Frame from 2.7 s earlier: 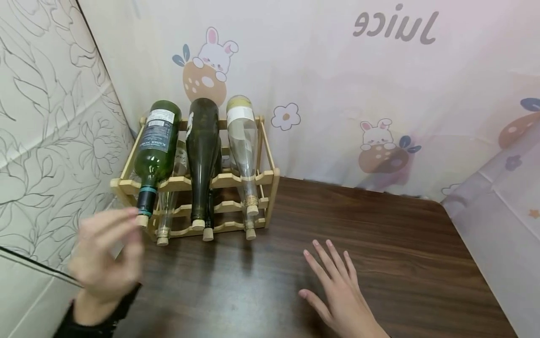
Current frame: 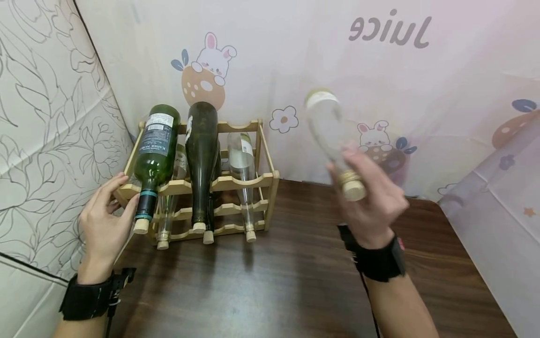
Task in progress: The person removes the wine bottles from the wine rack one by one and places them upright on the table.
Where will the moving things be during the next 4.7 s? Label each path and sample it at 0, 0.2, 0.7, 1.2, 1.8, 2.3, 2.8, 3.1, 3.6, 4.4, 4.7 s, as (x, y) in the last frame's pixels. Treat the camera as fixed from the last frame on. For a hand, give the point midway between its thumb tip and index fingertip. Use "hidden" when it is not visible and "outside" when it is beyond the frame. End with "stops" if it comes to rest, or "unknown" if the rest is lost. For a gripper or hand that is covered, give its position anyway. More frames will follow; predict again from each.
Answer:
clear glass wine bottle: (332, 134) (388, 147) (452, 181) (449, 189) (446, 191) stops
right hand: (348, 161) (413, 150) (489, 158) (489, 165) (492, 165) (492, 163) (500, 161) (503, 158) (372, 179) (254, 190) (220, 202)

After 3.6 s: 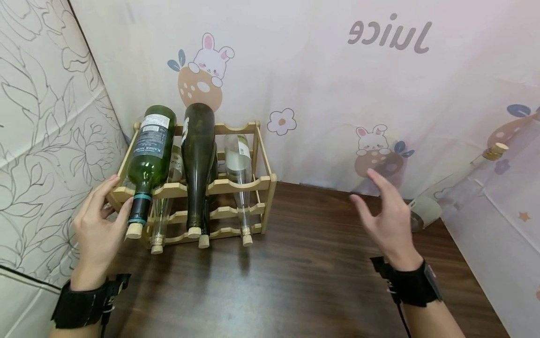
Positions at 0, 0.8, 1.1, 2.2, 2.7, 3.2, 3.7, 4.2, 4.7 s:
tall dark olive wine bottle: (197, 156) (197, 156) (197, 156) (198, 155) (197, 155) (198, 152) (200, 146) (206, 135) (209, 134)
right hand: (370, 183) (251, 194) (216, 206) (201, 204) (200, 202) (203, 194) (210, 179) (224, 157) (222, 153)

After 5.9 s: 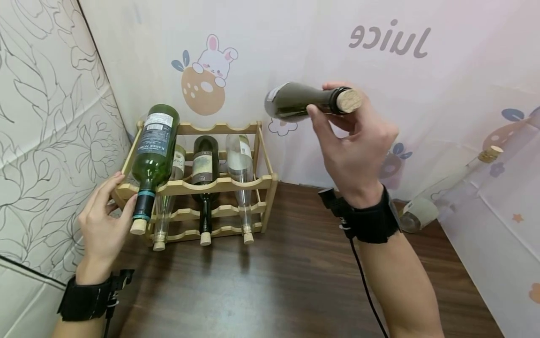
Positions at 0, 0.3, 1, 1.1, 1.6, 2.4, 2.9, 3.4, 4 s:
tall dark olive wine bottle: (302, 101) (322, 115) (344, 161) (349, 165) (389, 180) (402, 188) stops
right hand: (325, 94) (346, 97) (368, 124) (373, 128) (422, 146) (441, 161) stops

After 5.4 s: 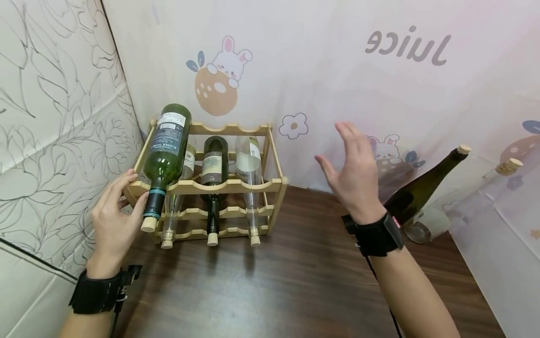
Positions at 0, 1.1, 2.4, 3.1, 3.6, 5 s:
green wine bottle with teal neck foil: (165, 155) (165, 155) (165, 156) (199, 121) (296, 120) (370, 184)
right hand: (337, 140) (176, 186) (162, 182) (204, 138) (300, 128) (392, 167)

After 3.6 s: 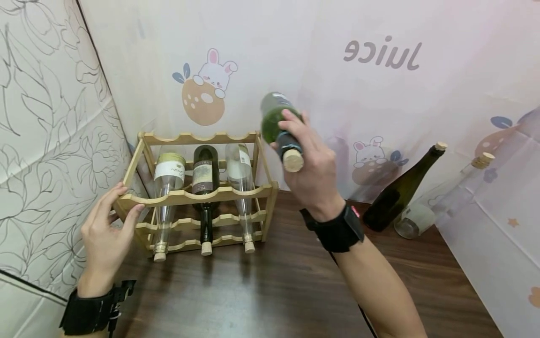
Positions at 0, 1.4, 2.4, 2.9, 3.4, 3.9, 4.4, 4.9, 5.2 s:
green wine bottle with teal neck foil: (281, 125) (357, 183) (362, 189) stops
right hand: (285, 132) (377, 166) (384, 169) (386, 169) (388, 171) (310, 218) (255, 226) (249, 217) (248, 216)

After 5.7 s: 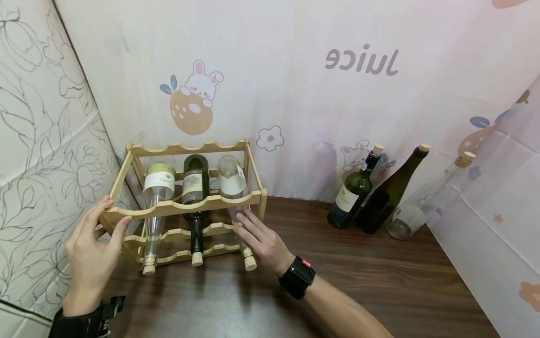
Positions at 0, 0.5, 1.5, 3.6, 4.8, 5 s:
clear glass wine bottle: (235, 199) (242, 220) (274, 264) (446, 227) stops
right hand: (247, 231) (256, 258) (305, 307) (481, 202) (505, 200) (486, 205)

